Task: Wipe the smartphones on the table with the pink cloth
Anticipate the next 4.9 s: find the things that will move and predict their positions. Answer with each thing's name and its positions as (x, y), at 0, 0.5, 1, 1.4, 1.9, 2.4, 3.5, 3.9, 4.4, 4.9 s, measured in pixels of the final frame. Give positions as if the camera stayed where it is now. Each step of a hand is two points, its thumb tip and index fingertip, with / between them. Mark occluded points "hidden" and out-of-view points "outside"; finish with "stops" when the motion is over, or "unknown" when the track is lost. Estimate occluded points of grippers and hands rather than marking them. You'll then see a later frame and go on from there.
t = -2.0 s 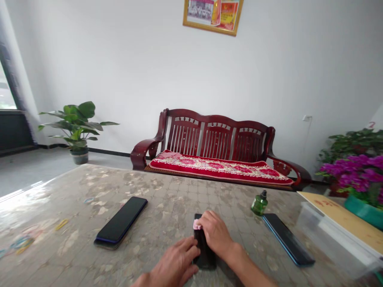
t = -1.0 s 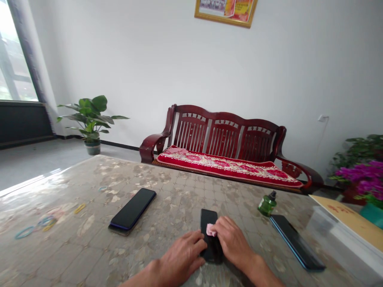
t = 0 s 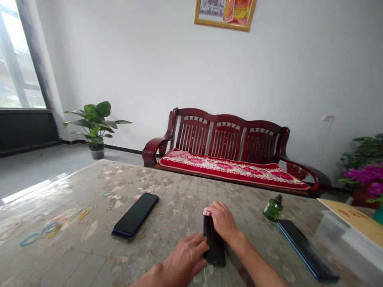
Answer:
pink cloth: (206, 212) (210, 221) (210, 230) (222, 215) (225, 214) (226, 215) (222, 216) (221, 217) (213, 222) (208, 224)
black smartphone: (213, 238) (213, 239) (212, 240) (212, 238) (212, 239) (208, 235) (205, 237) stops
left hand: (206, 263)/(211, 257) (205, 265)/(210, 257) (205, 263)/(210, 255) (195, 241)/(212, 232) (202, 233)/(224, 229) (191, 237)/(202, 220) (196, 264)/(203, 238) (198, 264)/(203, 245) (200, 263)/(203, 251) (201, 264)/(202, 256)
right hand: (211, 213)/(207, 218) (216, 221)/(211, 227) (216, 231)/(210, 235) (224, 217)/(221, 213) (227, 217)/(224, 212) (228, 217)/(225, 212) (224, 217)/(221, 213) (223, 218)/(219, 215) (218, 223)/(212, 223) (213, 223)/(207, 227)

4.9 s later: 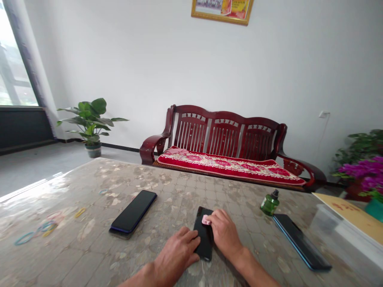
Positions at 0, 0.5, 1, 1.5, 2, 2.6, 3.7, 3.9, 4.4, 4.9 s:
pink cloth: (206, 220) (201, 221) (197, 216) (198, 216) (202, 212) (203, 212) (199, 215) (198, 211) (202, 213) (204, 212)
right hand: (211, 219)/(205, 223) (207, 220)/(201, 226) (201, 215)/(196, 221) (201, 215)/(197, 221) (205, 214)/(201, 217) (208, 213)/(203, 217) (204, 216)/(199, 220) (202, 211)/(197, 216) (207, 216)/(201, 219) (208, 215)/(203, 219)

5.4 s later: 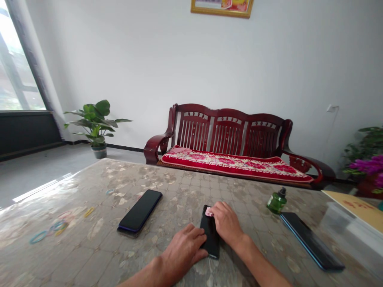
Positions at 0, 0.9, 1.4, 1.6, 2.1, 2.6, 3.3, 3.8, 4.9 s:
pink cloth: (209, 212) (210, 211) (208, 213) (208, 220) (207, 220) (205, 215) (206, 222) (208, 220) (208, 217)
left hand: (206, 255)/(207, 247) (201, 241)/(207, 244) (200, 242)/(207, 245) (202, 245)/(206, 249) (204, 248)/(206, 249) (204, 247)/(207, 247) (202, 247)/(206, 248) (193, 239)/(205, 241) (184, 233)/(197, 217)
right hand: (214, 214)/(208, 219) (214, 213)/(208, 217) (214, 215)/(207, 218) (213, 219)/(207, 225) (213, 220)/(207, 225) (211, 215)/(206, 220) (212, 221)/(206, 226) (212, 219)/(207, 224) (212, 217)/(207, 222)

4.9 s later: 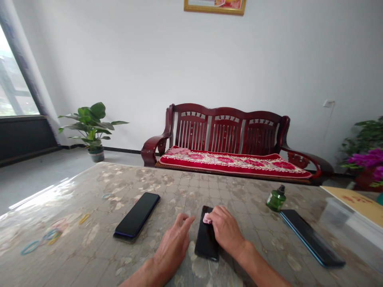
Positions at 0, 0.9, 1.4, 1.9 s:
left hand: (183, 236)/(195, 219) (188, 229)/(192, 216) (189, 233)/(198, 226) (201, 251)/(200, 244)

